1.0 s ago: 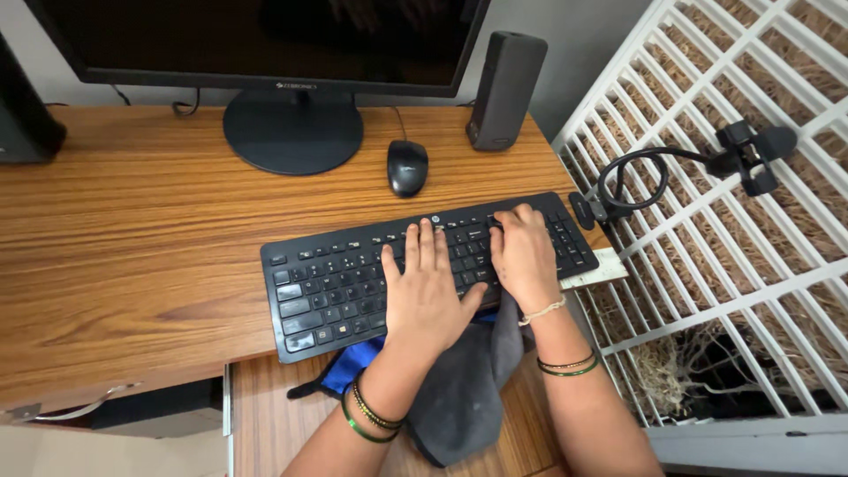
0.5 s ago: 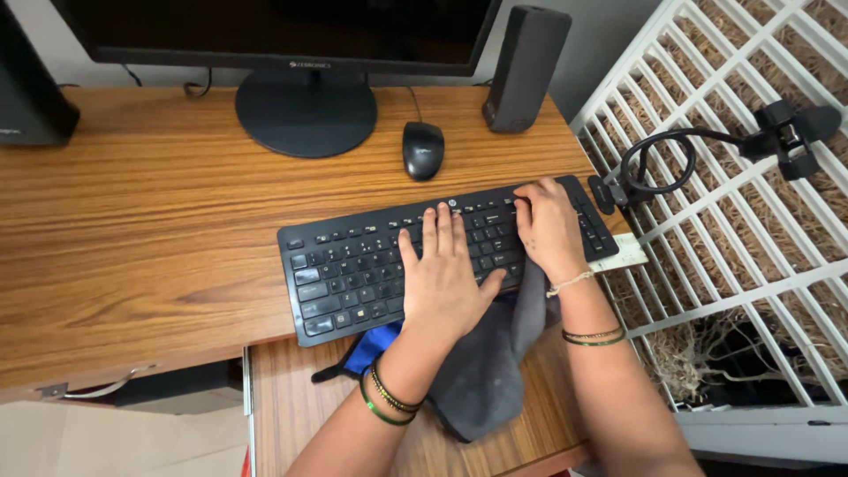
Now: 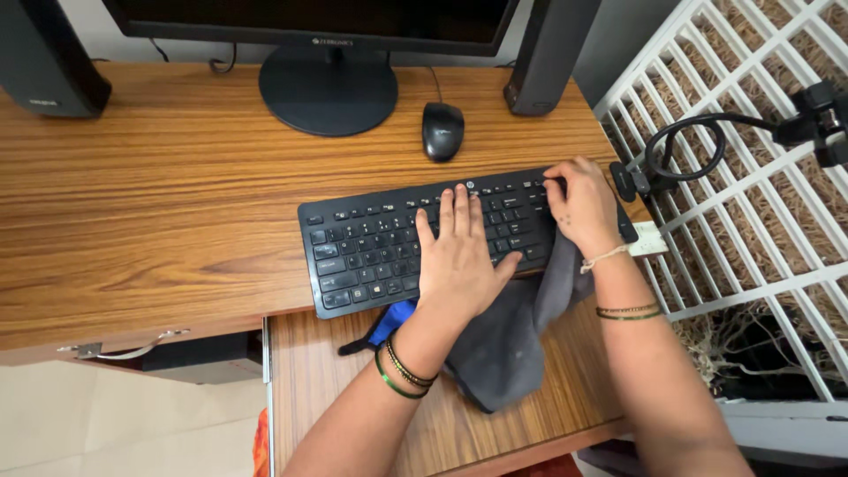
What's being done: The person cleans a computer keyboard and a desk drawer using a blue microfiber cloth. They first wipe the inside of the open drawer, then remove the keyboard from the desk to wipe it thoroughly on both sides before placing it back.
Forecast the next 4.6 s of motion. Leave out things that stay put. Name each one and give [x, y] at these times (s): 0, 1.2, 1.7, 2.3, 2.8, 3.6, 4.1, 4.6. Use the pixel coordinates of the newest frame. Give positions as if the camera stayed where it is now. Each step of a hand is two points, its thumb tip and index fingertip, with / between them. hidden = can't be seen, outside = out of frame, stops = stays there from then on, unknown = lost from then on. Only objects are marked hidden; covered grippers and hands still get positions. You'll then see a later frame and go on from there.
blue and gray microfiber cloth: [501, 331] [510, 329] [511, 326] [516, 324] [515, 328] [517, 344] [479, 363] [357, 405]
left hand: [518, 257]/[469, 196] [519, 258]/[469, 195] [519, 256]/[471, 196] [520, 257]/[472, 196] [520, 256]/[470, 196] [510, 341]/[539, 301] outside/[463, 447] outside/[433, 464]
right hand: [546, 184]/[548, 178] [536, 178]/[545, 174] [535, 169]/[538, 170] [546, 182]/[548, 173] [565, 180]/[568, 174] [527, 317]/[572, 251] [517, 393]/[502, 317] [391, 462]/[354, 401]

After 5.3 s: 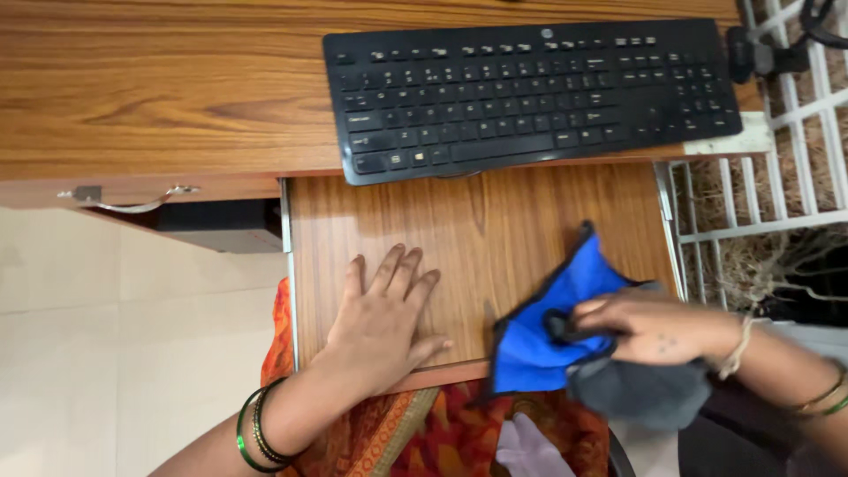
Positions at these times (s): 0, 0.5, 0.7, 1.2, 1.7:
blue and gray microfiber cloth: [596, 338] [496, 271] [562, 210] [612, 320] [402, 431]
left hand: [448, 342]/[435, 263] [413, 343]/[418, 244] [428, 352]/[415, 253] [433, 345]/[419, 249] [292, 405]/[338, 272]
right hand: [589, 364]/[577, 344] [486, 323]/[456, 264] [537, 234]/[542, 184] [605, 328]/[597, 282] [405, 457]/[372, 408]

